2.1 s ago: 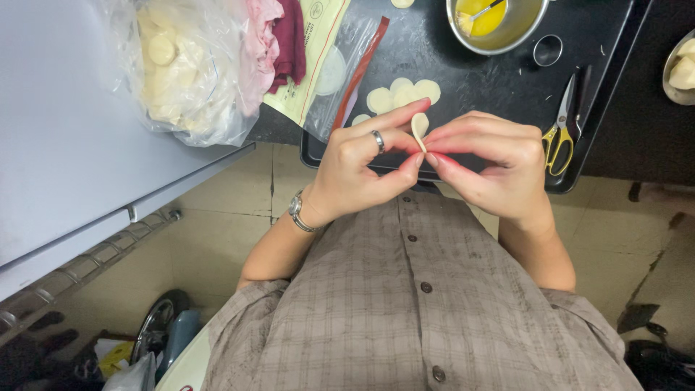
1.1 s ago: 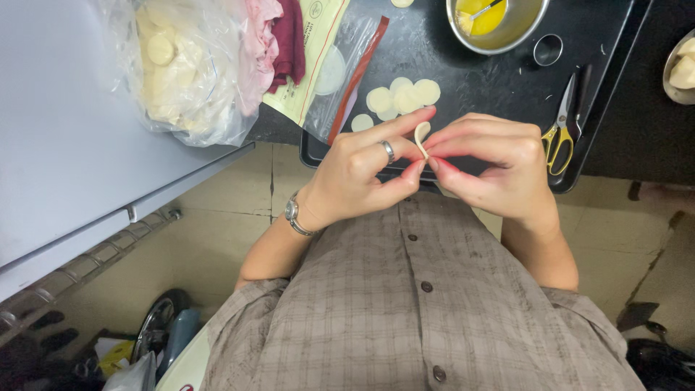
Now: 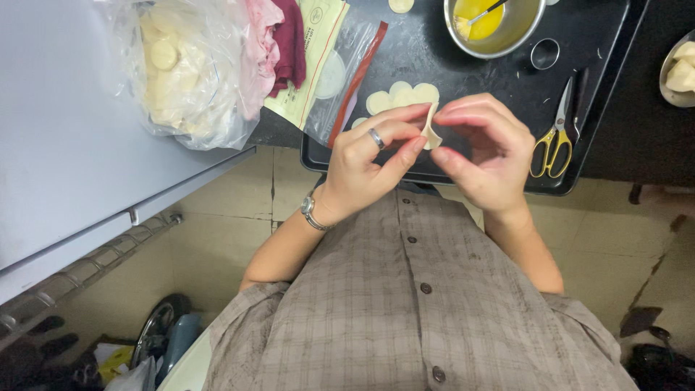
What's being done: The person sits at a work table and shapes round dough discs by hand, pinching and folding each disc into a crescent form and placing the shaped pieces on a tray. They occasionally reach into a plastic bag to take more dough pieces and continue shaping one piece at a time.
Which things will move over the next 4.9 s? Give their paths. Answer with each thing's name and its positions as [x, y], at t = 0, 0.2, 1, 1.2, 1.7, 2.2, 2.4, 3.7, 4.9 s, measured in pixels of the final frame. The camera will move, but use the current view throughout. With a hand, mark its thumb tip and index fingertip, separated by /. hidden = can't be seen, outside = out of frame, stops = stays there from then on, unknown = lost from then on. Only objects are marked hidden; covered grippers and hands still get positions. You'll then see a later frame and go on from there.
thin dough disc: [430, 127] [430, 127] [419, 123] [417, 129] [420, 135] [422, 136] [424, 131] [363, 108] [387, 109]
thin dough disc: hidden hidden hidden hidden hidden hidden [432, 150] [443, 87] [415, 109]
thin dough disc: [359, 123] [359, 123] [359, 123] [359, 123] [359, 123] [359, 123] [359, 123] [359, 123] [388, 116]
left hand: [420, 143]/[420, 134] [420, 142]/[419, 136] [417, 141]/[417, 133] [420, 149]/[419, 141] [420, 159]/[421, 150] [421, 161]/[422, 152] [419, 159]/[420, 148] [351, 107]/[350, 105] [392, 111]/[389, 85]
right hand: [437, 150]/[446, 125] [433, 124]/[440, 121] [433, 142]/[435, 133] [433, 148]/[435, 137] [436, 156]/[437, 145] [438, 156]/[439, 145] [439, 153]/[440, 141] [445, 79]/[450, 77] [414, 109]/[409, 99]

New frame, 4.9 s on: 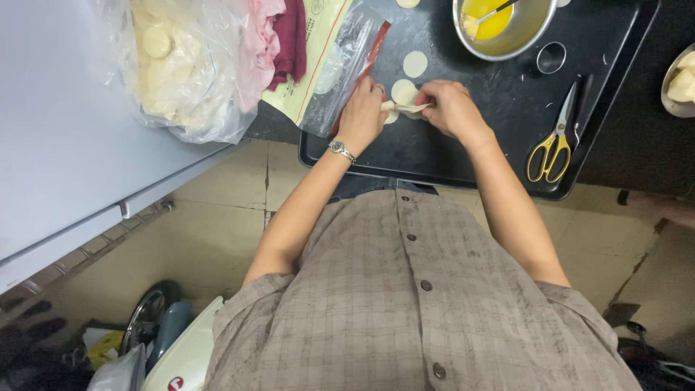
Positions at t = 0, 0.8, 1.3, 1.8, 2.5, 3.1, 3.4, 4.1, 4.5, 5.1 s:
pile of thin dough discs: [407, 100] [413, 102] [418, 117] [408, 106] [408, 108] [415, 141] [401, 130] [323, 94] hidden hidden
clear zip bag with red seal: [342, 72] [342, 72] [342, 72] [342, 72] [342, 72] [342, 72] [342, 72] [333, 54] [336, 63] [351, 77]
thin dough disc: [388, 106] [375, 111] [402, 102] [395, 102] [386, 103] [378, 136] hidden hidden hidden hidden
thin dough disc: [416, 108] [419, 92] hidden hidden hidden hidden hidden hidden hidden hidden
left hand: [393, 108]/[390, 82] [390, 106]/[382, 99] [416, 95]/[415, 85] [426, 60]/[430, 34] [405, 89]/[397, 80] [391, 118]/[387, 117] [393, 94]/[406, 105] [320, 71]/[316, 61] [326, 68]/[316, 47] [338, 53]/[329, 8]
right hand: [415, 108]/[410, 97] [402, 92]/[409, 84] [412, 115]/[418, 98] [395, 101]/[411, 76] [395, 104]/[399, 85] [401, 136]/[405, 127] [382, 115]/[387, 101] [313, 50]/[314, 35] [284, 26]/[270, 4] [263, 71]/[264, 66]

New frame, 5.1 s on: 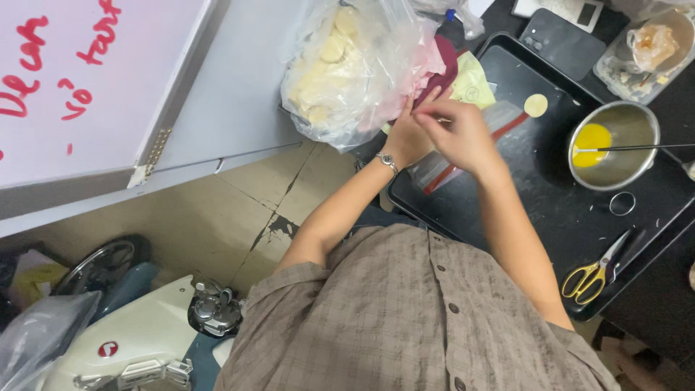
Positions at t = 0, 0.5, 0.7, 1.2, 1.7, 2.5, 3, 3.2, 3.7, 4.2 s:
large plastic bag of dough: [353, 71] [350, 56] [362, 54] [349, 56] [350, 75] stops
thick stack of dough discs: hidden hidden hidden [384, 97] [502, 163] [577, 251] [566, 254] [563, 256] [568, 256] [552, 253]
left hand: [458, 120]/[472, 85] [347, 65]/[349, 56] [337, 55]/[334, 47] [354, 90]/[351, 59] [481, 171]/[479, 165] [558, 272]/[557, 258] [545, 276]/[543, 263] [543, 276]/[540, 265] [551, 282]/[548, 267] [534, 278]/[534, 266]
right hand: [408, 107]/[407, 103] [328, 82]/[315, 69] [325, 67]/[332, 65] [371, 101]/[364, 82] [490, 178]/[519, 171] [565, 270]/[583, 264] [557, 274]/[572, 267] [555, 275]/[569, 267] [558, 278]/[574, 271] [538, 276]/[561, 267]

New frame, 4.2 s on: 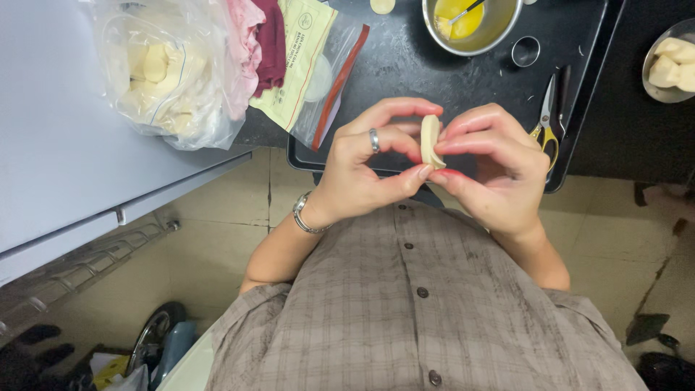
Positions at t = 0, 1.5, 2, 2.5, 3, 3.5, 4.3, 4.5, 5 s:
left hand: [426, 174]/[421, 163] [424, 164]/[418, 149] [423, 160]/[414, 149] [425, 163]/[414, 150] [428, 164]/[422, 149] [425, 166]/[418, 152] [426, 166]/[417, 154] stops
right hand: [431, 171]/[445, 149] [439, 162]/[439, 143] [436, 159]/[438, 144] [439, 160]/[438, 142] [442, 160]/[445, 141] [441, 162]/[441, 146] [442, 165]/[441, 149] [442, 164]/[442, 148] [437, 163]/[440, 147]

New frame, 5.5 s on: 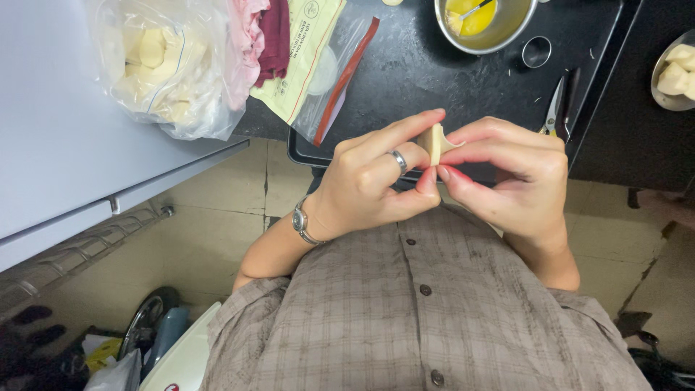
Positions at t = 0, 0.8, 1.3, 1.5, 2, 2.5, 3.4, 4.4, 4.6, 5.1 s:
thick stack of dough discs: [434, 143] [436, 142] [434, 134] [434, 132] [440, 135] [432, 128] [398, 112] [444, 139] [441, 147] [439, 148]
thin dough disc: hidden hidden [455, 126] [455, 121] [467, 119] [459, 118] [484, 89] [418, 99] stops
left hand: [431, 167]/[418, 163] [432, 168]/[420, 160] [427, 157]/[417, 153] [428, 157]/[420, 151] [435, 150]/[427, 143] [432, 147]/[427, 127] [402, 112]/[414, 78] [435, 165]/[426, 159] [436, 177]/[427, 168] [435, 179]/[430, 165]
right hand: [444, 169]/[446, 154] [445, 164]/[447, 149] [447, 148]/[453, 137] [437, 156]/[447, 136] [454, 140]/[467, 136] [444, 136]/[455, 128] [483, 95]/[501, 81] [442, 163]/[452, 148] [443, 171]/[451, 157] [446, 173]/[450, 158]

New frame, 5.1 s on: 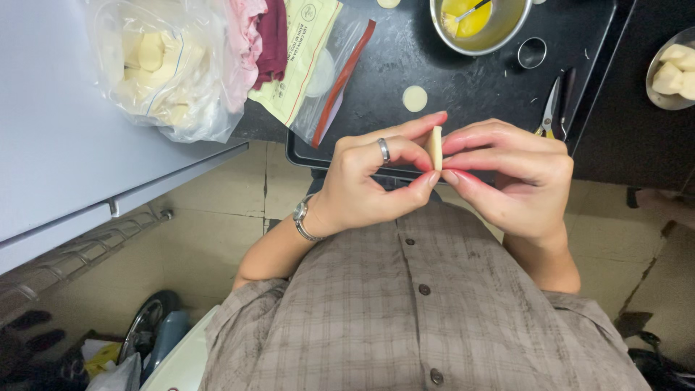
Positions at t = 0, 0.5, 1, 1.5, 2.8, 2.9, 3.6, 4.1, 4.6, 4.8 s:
thick stack of dough discs: [435, 148] [436, 150] [435, 151] [435, 150] [433, 147] [431, 145] [374, 125] [418, 155] [380, 110] [380, 111]
thin dough disc: hidden hidden hidden hidden hidden hidden [454, 122] [460, 115] [416, 105] [413, 94]
left hand: [432, 178]/[427, 164] [431, 177]/[426, 166] [429, 177]/[427, 166] [430, 177]/[428, 166] [429, 175]/[422, 163] [433, 174]/[423, 165] [366, 130]/[357, 138] [408, 152]/[390, 157] [373, 109]/[367, 115] [374, 110]/[368, 115]
right hand: [443, 172]/[447, 157] [446, 173]/[447, 160] [447, 175]/[446, 162] [448, 175]/[448, 159] [432, 166]/[442, 152] [434, 162]/[443, 152] [473, 134]/[484, 127] [478, 117]/[472, 100] [415, 100]/[414, 92] [426, 91]/[431, 76]

